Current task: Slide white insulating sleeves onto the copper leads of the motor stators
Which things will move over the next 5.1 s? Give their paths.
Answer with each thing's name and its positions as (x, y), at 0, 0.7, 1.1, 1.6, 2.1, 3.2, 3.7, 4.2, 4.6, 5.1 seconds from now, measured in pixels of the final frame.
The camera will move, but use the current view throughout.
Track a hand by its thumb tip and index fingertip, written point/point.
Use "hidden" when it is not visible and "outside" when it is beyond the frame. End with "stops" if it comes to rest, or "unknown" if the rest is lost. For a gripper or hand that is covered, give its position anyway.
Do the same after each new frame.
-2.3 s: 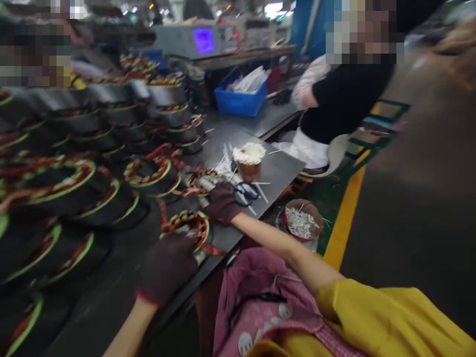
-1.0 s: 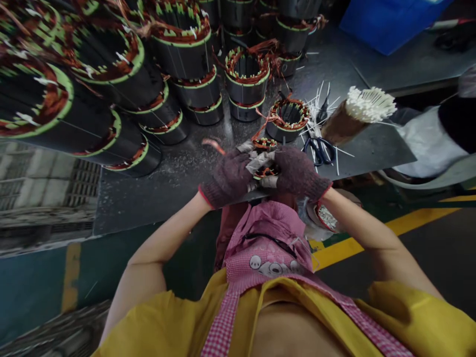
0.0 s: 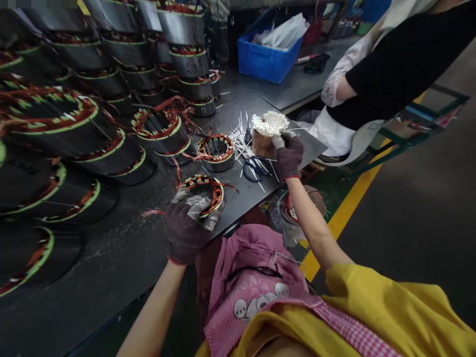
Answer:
white insulating sleeve: hidden (228, 205) (232, 223) (211, 200) (223, 210) (226, 190) (233, 185) (250, 170) (236, 166) (229, 165)
left hand: (216, 211)/(214, 204) (219, 214)/(206, 197) (221, 213)/(207, 198) (219, 208)/(204, 195) (218, 205)/(216, 207) (222, 205)/(218, 204) (223, 202)/(209, 193) (204, 214)/(213, 211) (218, 216)/(218, 210) (224, 210)/(218, 203)
right hand: (279, 136)/(277, 135) (251, 236)/(247, 240) (254, 248)/(249, 249) (224, 220)/(225, 220) (225, 215)/(226, 216) (228, 195)/(226, 193) (226, 190)/(225, 184) (223, 209)/(214, 208) (278, 145)/(276, 143) (287, 150)/(278, 146)

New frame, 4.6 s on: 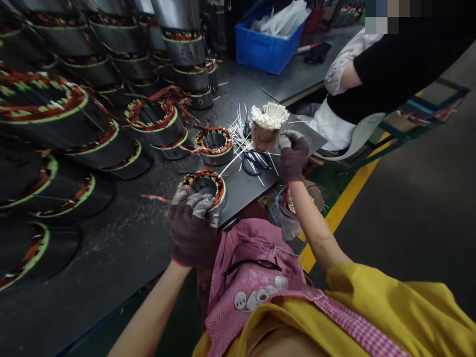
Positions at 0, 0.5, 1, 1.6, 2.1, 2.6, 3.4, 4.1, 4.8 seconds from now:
white insulating sleeve: (234, 160) (226, 159) (233, 161) (232, 163) (231, 161) (229, 162) (229, 162) (237, 164) (212, 149)
white insulating sleeve: hidden (273, 155) (231, 188) (213, 210) (199, 201) (209, 207) (218, 195) (191, 175) (183, 186)
left hand: (216, 210)/(216, 203) (222, 204)/(216, 197) (210, 207)/(203, 209) (210, 209)/(200, 209) (213, 209)/(204, 206) (207, 202)/(207, 202) (209, 199)/(208, 202) (204, 192)/(192, 180) (212, 208)/(211, 200)
right hand: (277, 138)/(275, 136) (286, 143)/(276, 139) (248, 235)/(243, 238) (231, 239)/(231, 237) (221, 227)/(223, 224) (215, 211)/(218, 212) (212, 204)/(212, 202) unknown

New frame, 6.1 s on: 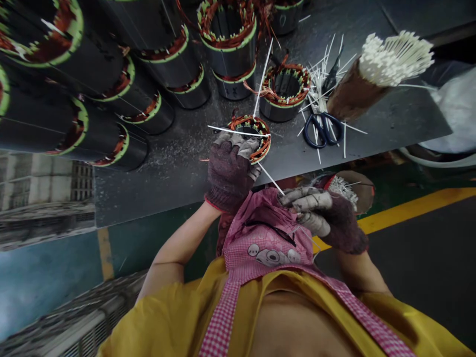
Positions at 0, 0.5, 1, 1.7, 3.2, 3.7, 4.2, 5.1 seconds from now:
white insulating sleeve: (263, 77) (262, 76) (264, 77) (263, 79) (266, 82) (256, 85) (258, 70) (258, 76)
white insulating sleeve: (238, 132) (237, 130) (238, 131) (238, 131) (242, 134) (240, 133) (247, 128) hidden
white insulating sleeve: (271, 178) (269, 178) (266, 170) (263, 164) hidden (255, 138) (266, 123) hidden
dark-handled scissors: (321, 125) (321, 125) (321, 125) (321, 125) (321, 125) (316, 129) (338, 134) (326, 138)
left hand: (260, 164)/(256, 147) (258, 163)/(257, 146) (261, 163)/(257, 145) (257, 154)/(257, 156) (260, 153)/(257, 149) (252, 166)/(248, 157) (260, 160)/(257, 153) (247, 163)/(249, 157)
right hand: (292, 217)/(289, 213) (290, 216)/(289, 212) (276, 193)/(271, 191) (263, 169)/(263, 173) (267, 125)/(263, 119) (316, 135)/(323, 132) (334, 145)/(339, 134) (321, 145)/(327, 138)

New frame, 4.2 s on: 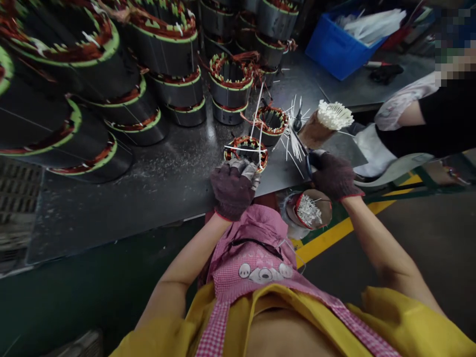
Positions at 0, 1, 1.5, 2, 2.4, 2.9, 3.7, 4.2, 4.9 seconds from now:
small copper-wound stator: (245, 159) (244, 160) (242, 160) (242, 159) (242, 160) (239, 158) (239, 161) (255, 139) (276, 110)
white insulating sleeve: (257, 109) (258, 113) (266, 119) hidden hidden hidden hidden hidden hidden
dark-handled scissors: (308, 159) (302, 160) (290, 158) (300, 162) (307, 160) stops
left hand: (254, 175)/(252, 169) (244, 177)/(246, 173) (235, 174)/(238, 171) (233, 174)/(235, 170) (233, 174)/(234, 170) (195, 168)/(194, 163) (185, 161)/(187, 159) (192, 160)/(192, 160) (222, 146)/(218, 140)
right hand: (307, 167)/(308, 159) (299, 165)/(302, 161) (291, 162)/(288, 159) (305, 166)/(307, 163) (273, 164)/(270, 155) (238, 174)/(235, 165) (234, 183)/(235, 162) unknown

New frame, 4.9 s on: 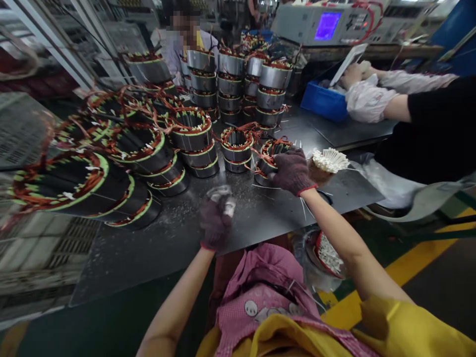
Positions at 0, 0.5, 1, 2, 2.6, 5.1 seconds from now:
small copper-wound stator: (276, 159) (280, 150) (282, 148) stops
small copper-wound stator: (237, 144) (239, 143) (242, 161) (247, 202) (248, 200) (252, 206)
left hand: (230, 195)/(227, 189) (256, 133)/(248, 145) unknown
right hand: (270, 172)/(275, 169) (269, 165)/(274, 161) (271, 161)/(275, 158) (277, 163)/(279, 157) (273, 162)/(278, 158) (268, 202)/(257, 202)

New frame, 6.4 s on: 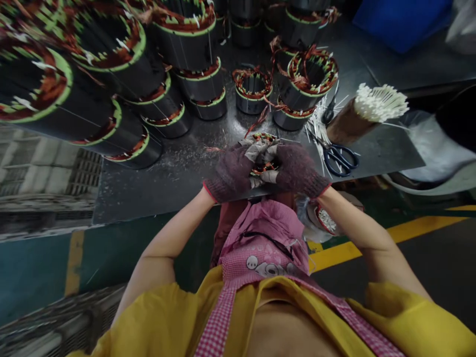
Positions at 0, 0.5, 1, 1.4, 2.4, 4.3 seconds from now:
small copper-wound stator: (263, 159) (261, 155) (263, 149) stops
left hand: (270, 177)/(268, 143) (273, 175)/(269, 143) (269, 172)/(270, 145) (266, 171)/(268, 146) (268, 172)/(261, 140) (273, 165)/(270, 163)
right hand: (263, 173)/(265, 165) (263, 172)/(267, 164) (281, 160)/(283, 138) (290, 106)/(286, 104) unknown

